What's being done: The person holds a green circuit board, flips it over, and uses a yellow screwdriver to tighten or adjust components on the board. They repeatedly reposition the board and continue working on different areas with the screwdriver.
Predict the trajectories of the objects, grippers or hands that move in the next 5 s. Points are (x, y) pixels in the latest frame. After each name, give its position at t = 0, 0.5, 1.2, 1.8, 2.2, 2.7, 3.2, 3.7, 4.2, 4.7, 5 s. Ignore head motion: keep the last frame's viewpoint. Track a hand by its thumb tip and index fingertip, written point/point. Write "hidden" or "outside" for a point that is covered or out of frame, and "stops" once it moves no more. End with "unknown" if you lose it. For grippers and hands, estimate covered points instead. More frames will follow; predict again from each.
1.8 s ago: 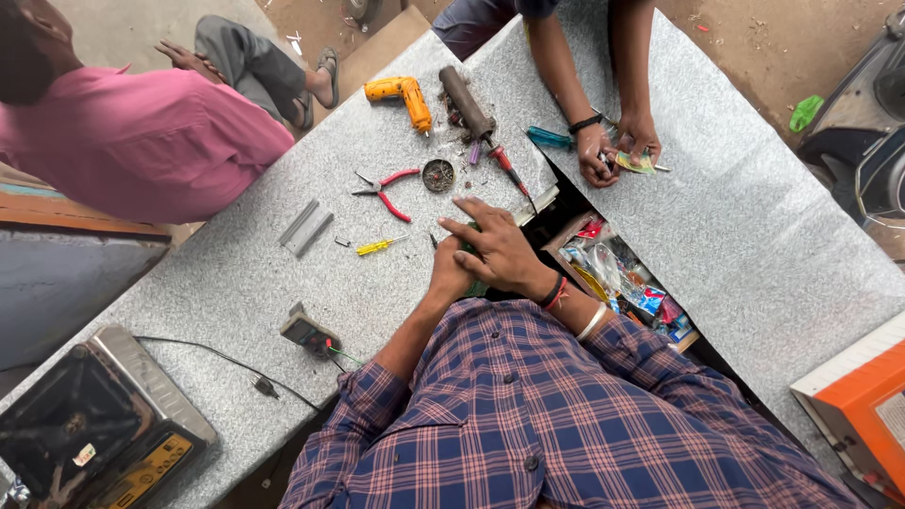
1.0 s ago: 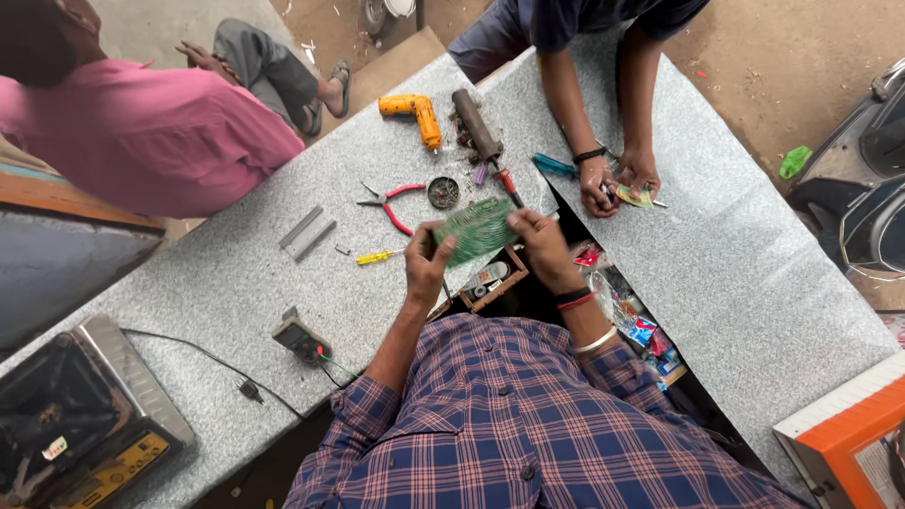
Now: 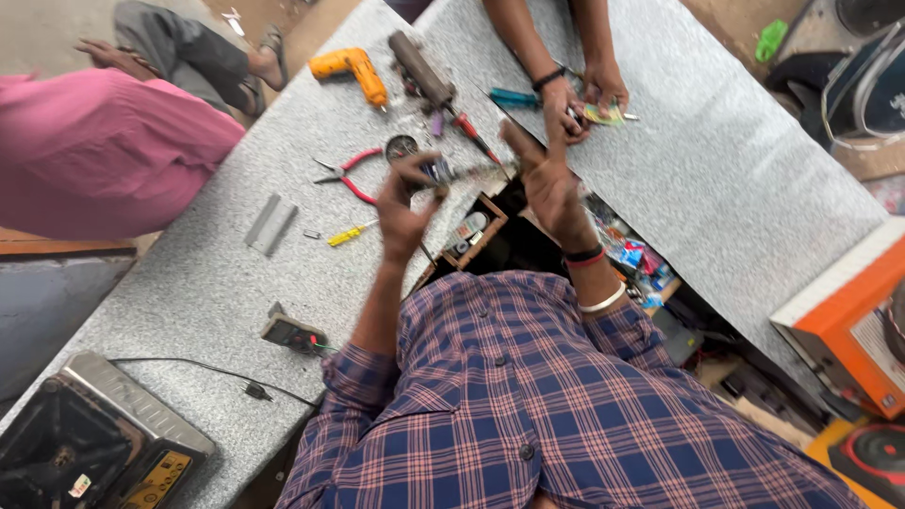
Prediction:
green circuit board: (461, 171) (458, 160) (466, 191) (465, 215) (457, 198) (462, 200) (502, 210) (497, 198) (491, 202) (461, 197) (475, 195)
left hand: (448, 194)/(432, 182) (433, 176)/(425, 169) (454, 180)/(447, 165) (436, 198)/(473, 187) (439, 190)/(450, 167) (434, 188)/(470, 177) (525, 243)/(490, 170) (504, 217)/(467, 166) (487, 240)/(480, 189) (439, 197)/(434, 173) (449, 195)/(442, 182)
right hand: (575, 187)/(549, 110) (619, 154)/(489, 155) (472, 222)/(475, 145) (462, 269)/(454, 173) (465, 260)/(481, 148) (465, 236)/(461, 159) (513, 149)/(454, 165) (508, 142)/(473, 156) (520, 142)/(489, 171) (483, 170)/(467, 173) (499, 175)/(483, 172)

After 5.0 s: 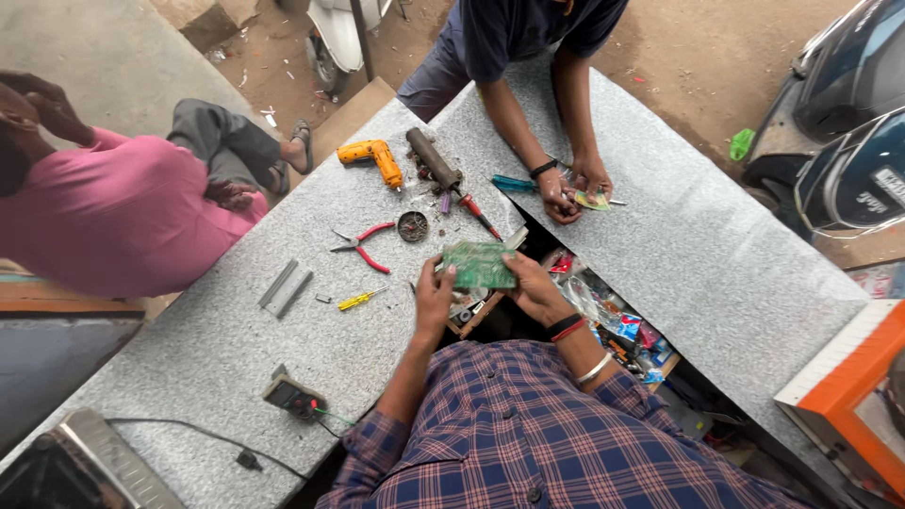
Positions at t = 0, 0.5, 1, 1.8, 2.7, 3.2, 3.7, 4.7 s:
green circuit board: (478, 266) (477, 264) (480, 261) (468, 262) (463, 262) (448, 260) (451, 258) (437, 258)
left hand: (454, 264)/(448, 253) (447, 263)/(455, 257) (448, 258)/(464, 255) (459, 258)/(464, 240) (457, 259)/(454, 245) (456, 267)/(436, 239) (469, 263)/(435, 231) (474, 268)/(411, 229)
right hand: (501, 247)/(486, 245) (505, 237)/(487, 239) (522, 236)/(495, 244) (478, 267)/(484, 251) (470, 270)/(469, 264) (466, 272)/(462, 269) (476, 263)/(474, 259) (472, 267)/(468, 265)

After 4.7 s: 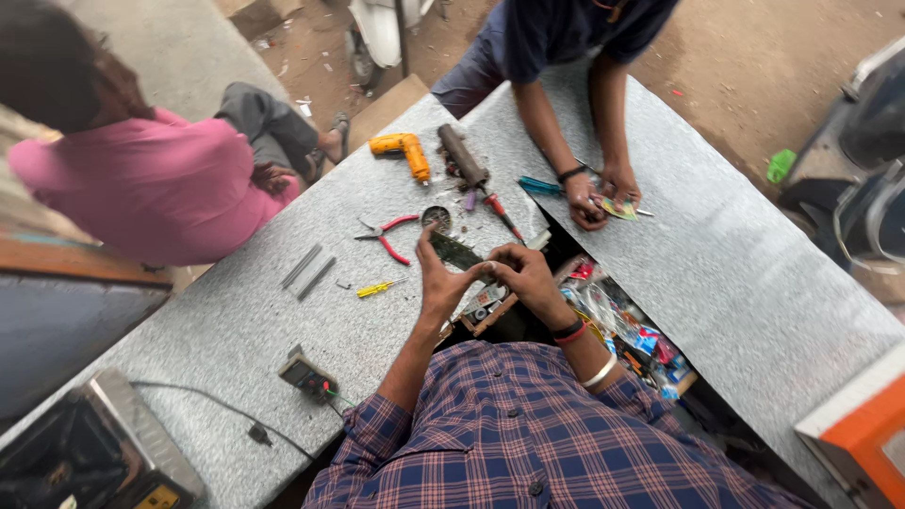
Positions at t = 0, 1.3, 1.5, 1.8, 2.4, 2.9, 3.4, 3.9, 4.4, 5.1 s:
green circuit board: (457, 253) (483, 271) (490, 262) (504, 239) (503, 240) (491, 254) (560, 264) (469, 275) (585, 287) (534, 291)
left hand: (493, 266)/(433, 223) (480, 263)/(482, 251) (482, 251)/(484, 235) (485, 227)/(501, 205) (485, 225)/(503, 204) (480, 234)/(446, 214) (436, 235)/(469, 242) (416, 244)/(461, 236) (393, 244)/(450, 224) (390, 246)/(448, 225)
right hand: (491, 265)/(487, 263) (493, 276)/(487, 267) (499, 266)/(496, 256) (510, 244)/(514, 231) (506, 241)/(510, 230) (526, 239)/(509, 228) (584, 249)/(572, 235) (506, 280)/(498, 270) (598, 273)/(548, 269) (530, 280)/(508, 280)

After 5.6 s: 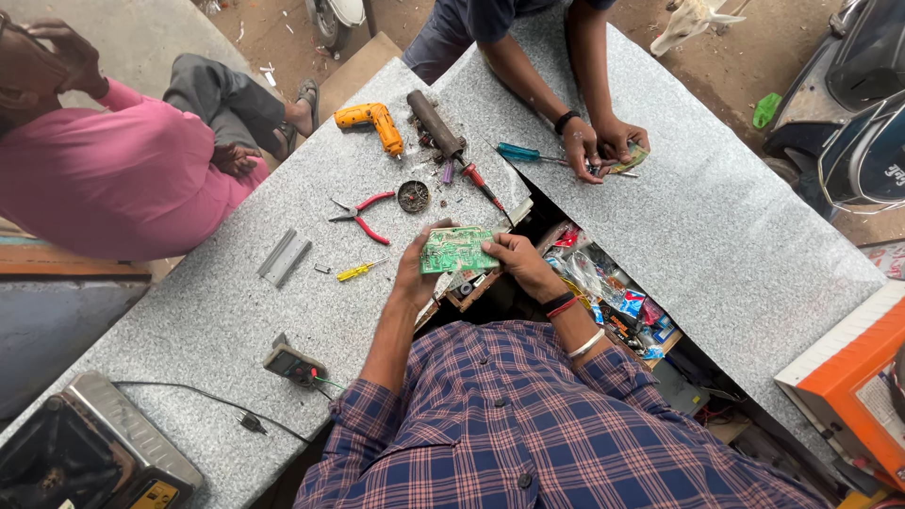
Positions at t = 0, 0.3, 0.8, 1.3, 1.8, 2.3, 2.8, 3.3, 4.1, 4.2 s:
green circuit board: (458, 250) (430, 248) (410, 260) (406, 260) (408, 270) (421, 268) (416, 257) (407, 259) (412, 268) (412, 267)
tan stool: hidden hidden (474, 367) (474, 367) (480, 384) (473, 374) (449, 368) (458, 346) stops
left hand: (428, 227)/(450, 221) (416, 236)/(422, 232) (398, 250)/(402, 247) (394, 248)/(397, 248) (394, 270)/(396, 267) (410, 271)/(406, 269) (402, 264)/(394, 260) (388, 253)/(383, 252) (390, 260)/(389, 266) (390, 259)/(389, 263)
right hand: (480, 240)/(476, 249) (483, 239)/(468, 249) (464, 294)/(464, 310) (472, 324)/(471, 338) (457, 365)/(483, 352) (445, 345)/(448, 324) (455, 373)/(449, 361) (431, 260)/(423, 248) (426, 275)/(416, 246) (424, 273)/(413, 244)

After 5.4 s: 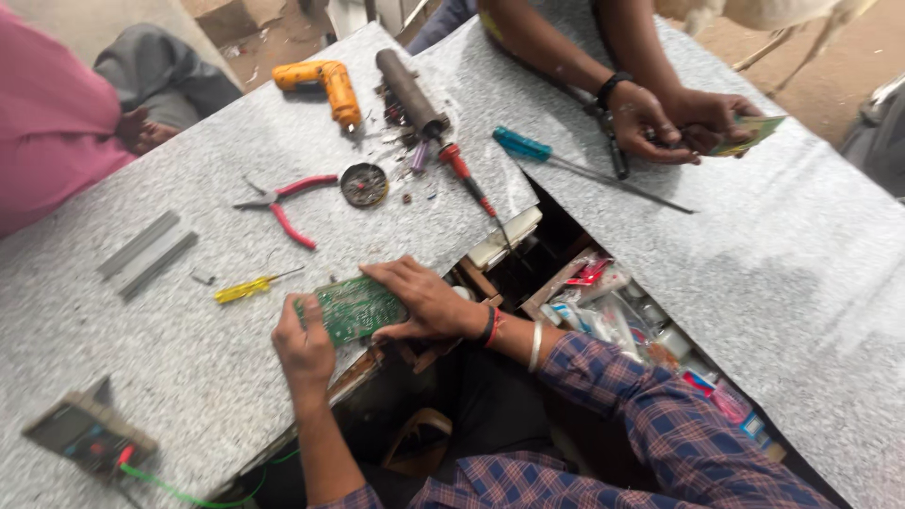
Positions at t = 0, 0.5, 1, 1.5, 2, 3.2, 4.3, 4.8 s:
green circuit board: (352, 308) (351, 307) (351, 299) (355, 299) (358, 299) (350, 302) (305, 308) (325, 309)
left hand: (310, 294)/(315, 307) (308, 293)/(317, 306) (308, 290)/(317, 304) (310, 291)/(321, 305) (313, 290)/(323, 302) (308, 293)/(314, 305) (257, 299)/(258, 311) (280, 303)/(282, 323)
right hand: (377, 340)/(362, 264) (376, 339)/(363, 261) (380, 325)/(369, 253) (383, 325)/(370, 254) (385, 322)/(372, 252) (381, 326)/(370, 257) (338, 332)/(328, 262) (356, 334)/(348, 264)

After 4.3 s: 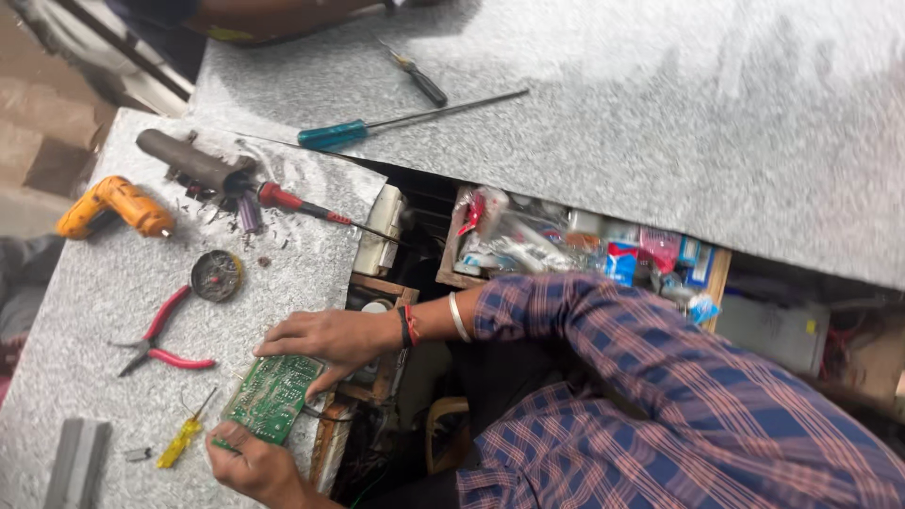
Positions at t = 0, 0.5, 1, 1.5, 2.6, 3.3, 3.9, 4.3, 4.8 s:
green circuit board: (270, 399) (286, 389) (299, 370) (304, 367) (293, 370) (289, 368) (289, 368) (289, 369) (291, 377)
left hand: (223, 422)/(237, 425) (243, 412)/(263, 422) (261, 389)/(273, 388) (268, 385)/(278, 388) (255, 402)/(244, 395) (267, 388)/(249, 388) (267, 388)/(252, 388) (269, 387)/(252, 388) (258, 400)/(251, 395)
right hand: (313, 399)/(255, 352) (325, 393)/(271, 344) (339, 371)/(282, 326) (342, 369)/(285, 324) (338, 368)/(286, 333) (337, 360)/(275, 297) (334, 359)/(273, 294) (335, 363)/(273, 298) (334, 368)/(271, 312)

